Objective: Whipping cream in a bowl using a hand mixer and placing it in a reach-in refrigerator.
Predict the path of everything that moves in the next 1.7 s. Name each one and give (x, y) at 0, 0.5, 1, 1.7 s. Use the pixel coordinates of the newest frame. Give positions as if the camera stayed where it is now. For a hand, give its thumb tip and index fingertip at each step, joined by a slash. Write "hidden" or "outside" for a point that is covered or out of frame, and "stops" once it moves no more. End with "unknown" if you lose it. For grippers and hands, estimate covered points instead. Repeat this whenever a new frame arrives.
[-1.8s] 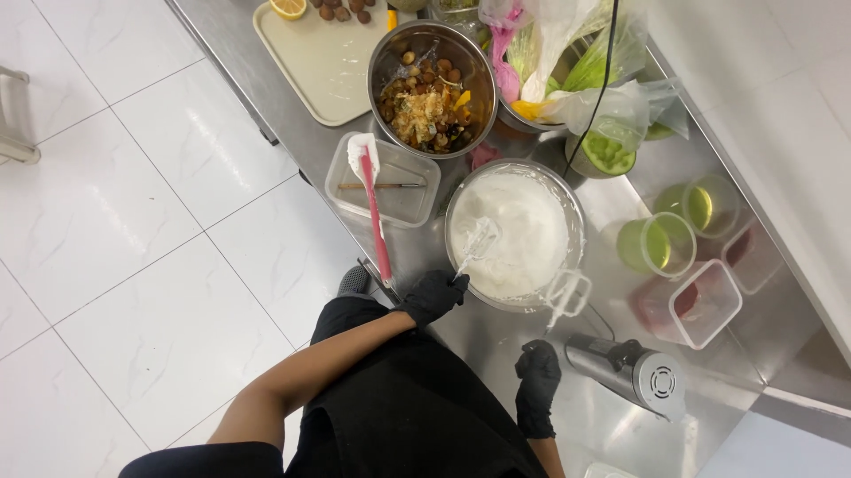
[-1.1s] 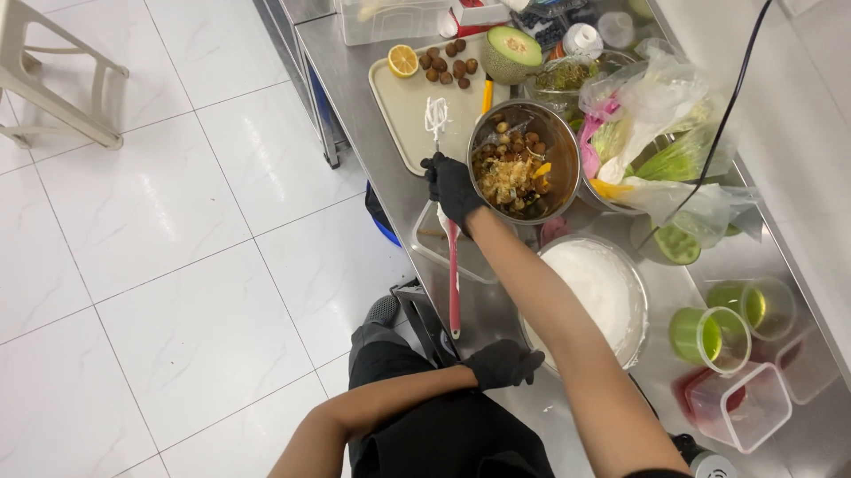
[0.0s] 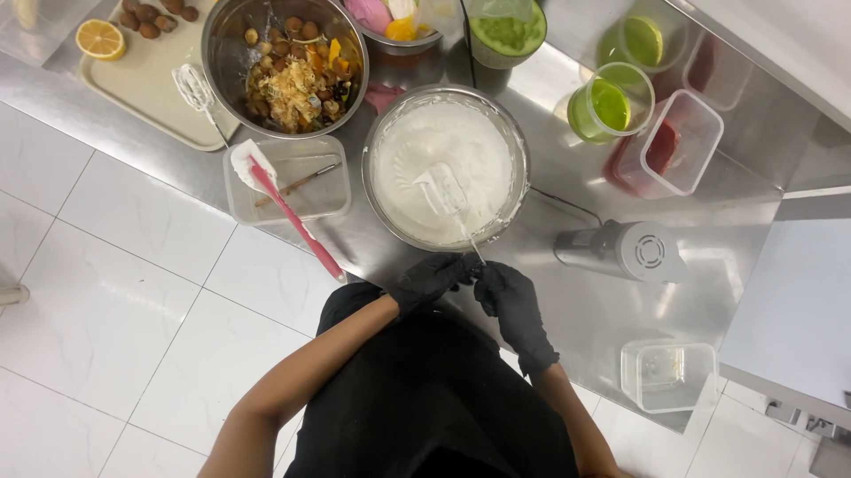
metal mixer beater: (447, 197) (486, 198) (512, 206) (486, 220)
left hand: (465, 262)/(477, 260) (423, 244)/(424, 240) (428, 243)/(429, 238) (434, 240)/(436, 233)
right hand: (489, 270)/(478, 280) (506, 272)/(489, 283) (513, 284)/(500, 295) (498, 290)/(492, 301)

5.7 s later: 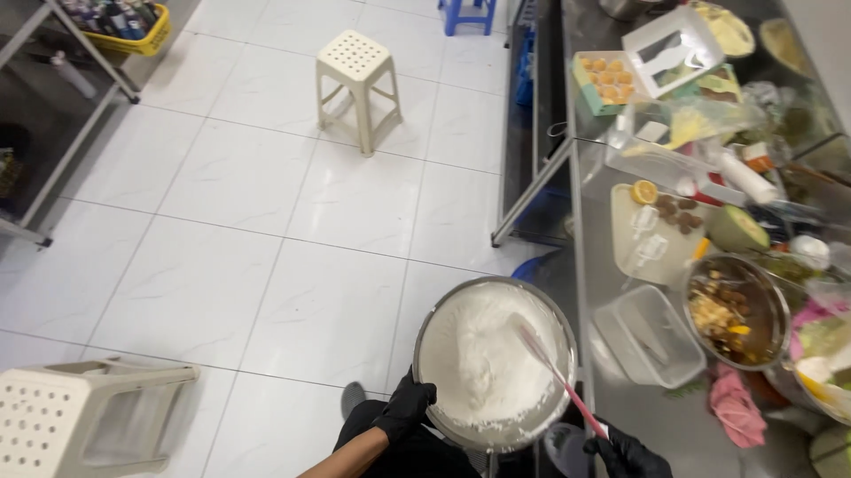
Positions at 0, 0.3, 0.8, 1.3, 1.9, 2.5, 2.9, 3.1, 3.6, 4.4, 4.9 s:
large steel bowl of whipped cream: (493, 364) (369, 273) (270, 184) (199, 106) (145, 40) outside outside outside outside outside outside
red spatula: (556, 373) (429, 236) (248, 135) (254, 53) (138, 3) outside outside outside outside outside outside
left hand: (429, 395)/(430, 387) (317, 339)/(321, 328) (229, 251)/(235, 255) (178, 162)/(182, 167) (108, 80)/(114, 92) (80, 22)/(88, 37) outside outside outside outside outside
right hand: (587, 428)/(587, 407) (457, 283)/(459, 272) (285, 144)/(288, 144) (283, 62)/(281, 65) (162, 7)/(167, 14) outside outside outside outside outside outside

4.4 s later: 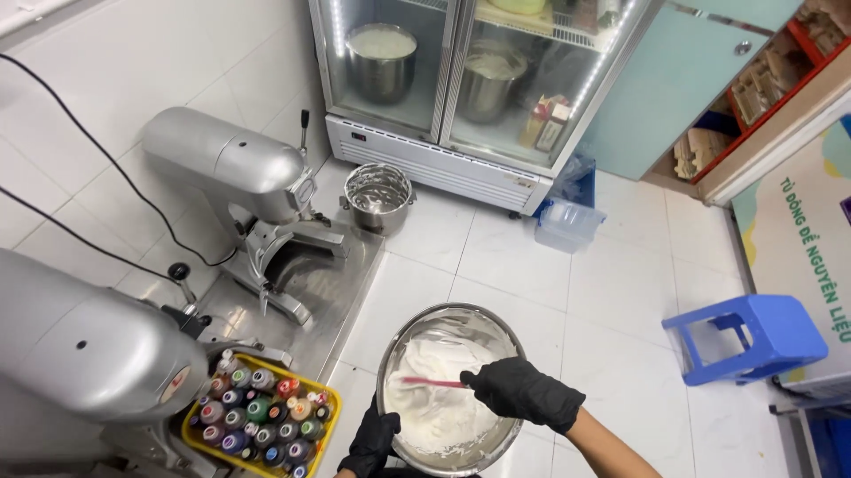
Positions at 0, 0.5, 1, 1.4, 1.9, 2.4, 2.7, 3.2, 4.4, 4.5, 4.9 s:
large steel bowl of whipped cream: (451, 389) (456, 284) (446, 180) (430, 151) (451, 142) (473, 128) (463, 130) (404, 114) hidden hidden (364, 81)
red spatula: (433, 382) (458, 261) (479, 162) (473, 153) (490, 139) (487, 127) (524, 136) (444, 116) hidden hidden (413, 89)
glass refrigerator door: (388, 66) (388, 66) (388, 66) (388, 66) (388, 13) (370, 16) (326, 24) (236, 39) stops
left hand: (396, 421)/(394, 395) (413, 307)/(406, 291) (410, 200)/(412, 204) (411, 171)/(410, 173) (429, 159)/(430, 161) (443, 146)/(448, 153) (430, 148)/(433, 155) (377, 133)/(383, 138) unknown
right hand: (486, 382)/(477, 376) (490, 258)/(484, 255) (507, 178)/(512, 167) (484, 67)/(482, 50) (445, 39)/(445, 37) (424, 50)/(426, 43) (367, 78)/(367, 75) outside outside outside outside

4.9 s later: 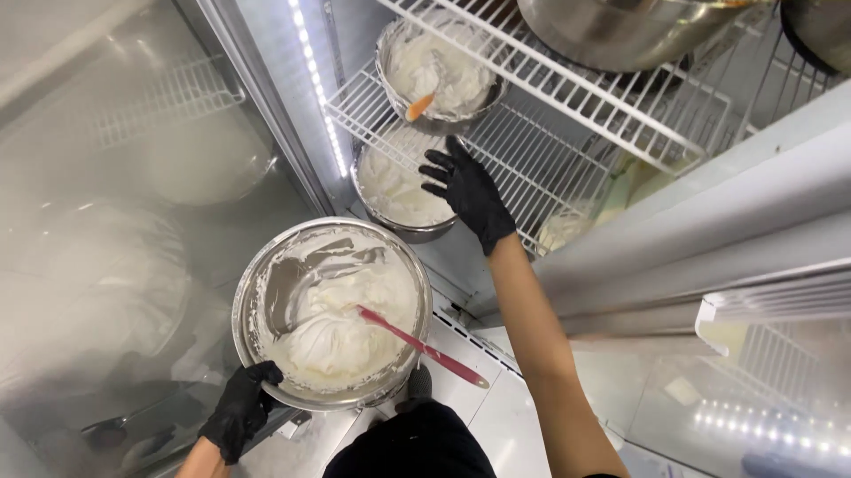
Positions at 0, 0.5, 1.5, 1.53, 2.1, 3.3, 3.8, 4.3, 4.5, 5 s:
large steel bowl of whipped cream: (332, 313) (388, 378) outside outside outside outside outside hidden hidden hidden
red spatula: (416, 344) (450, 462) outside outside outside outside outside hidden hidden hidden
left hand: (270, 363)/(275, 376) (302, 383)/(306, 385) outside outside outside outside outside outside outside outside
right hand: (455, 149)/(439, 147) (478, 412)/(464, 390) outside outside outside outside outside unknown

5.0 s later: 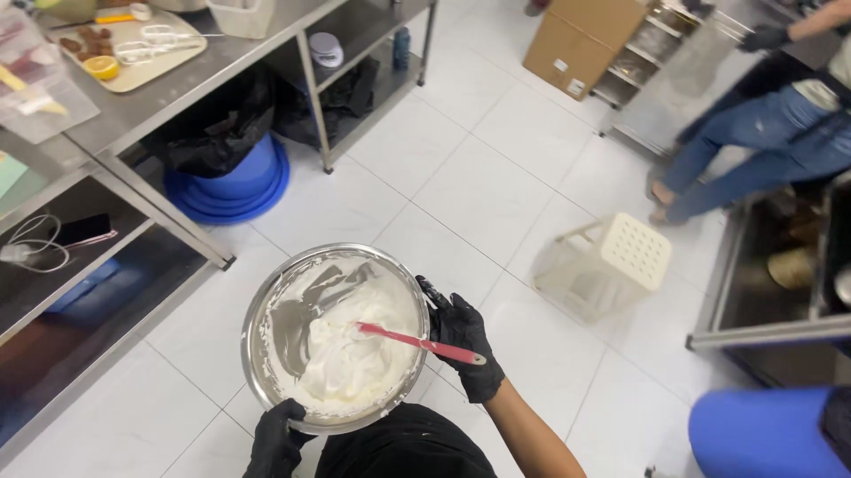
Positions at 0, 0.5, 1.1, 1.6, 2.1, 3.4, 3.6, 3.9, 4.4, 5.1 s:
large steel bowl of whipped cream: (336, 337) (314, 127) (332, 15) outside outside stops
red spatula: (415, 341) (360, 127) (368, 12) outside outside stops
left hand: (298, 407)/(304, 409) (289, 200)/(294, 202) (311, 78)/(315, 83) outside/(319, 4) outside outside outside outside outside outside
right hand: (452, 296)/(419, 285) (418, 137)/(394, 134) (415, 12)/(394, 22) outside outside outside outside outside outside outside

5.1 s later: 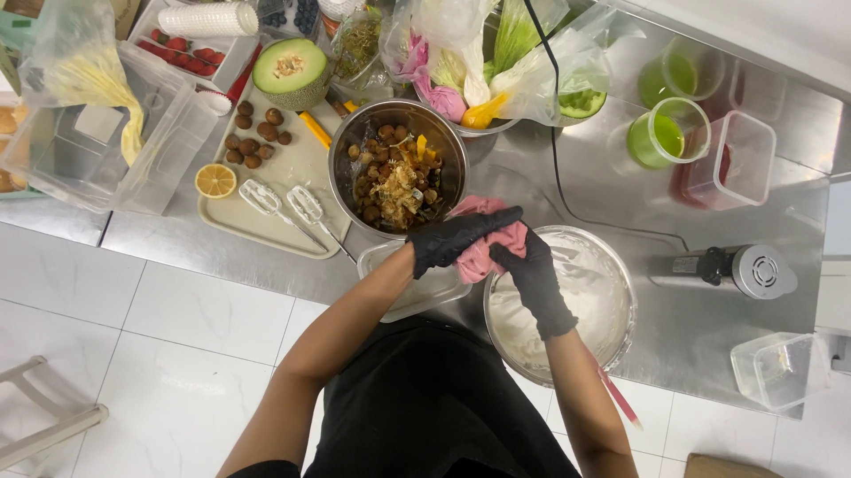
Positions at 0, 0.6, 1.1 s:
pink cloth: (488, 238) (516, 201) (503, 194)
left hand: (514, 216)/(511, 247) (483, 217)/(495, 208) (399, 223)/(404, 203)
right hand: (496, 248)/(498, 225) (536, 210)/(537, 186) (554, 186)/(564, 161)

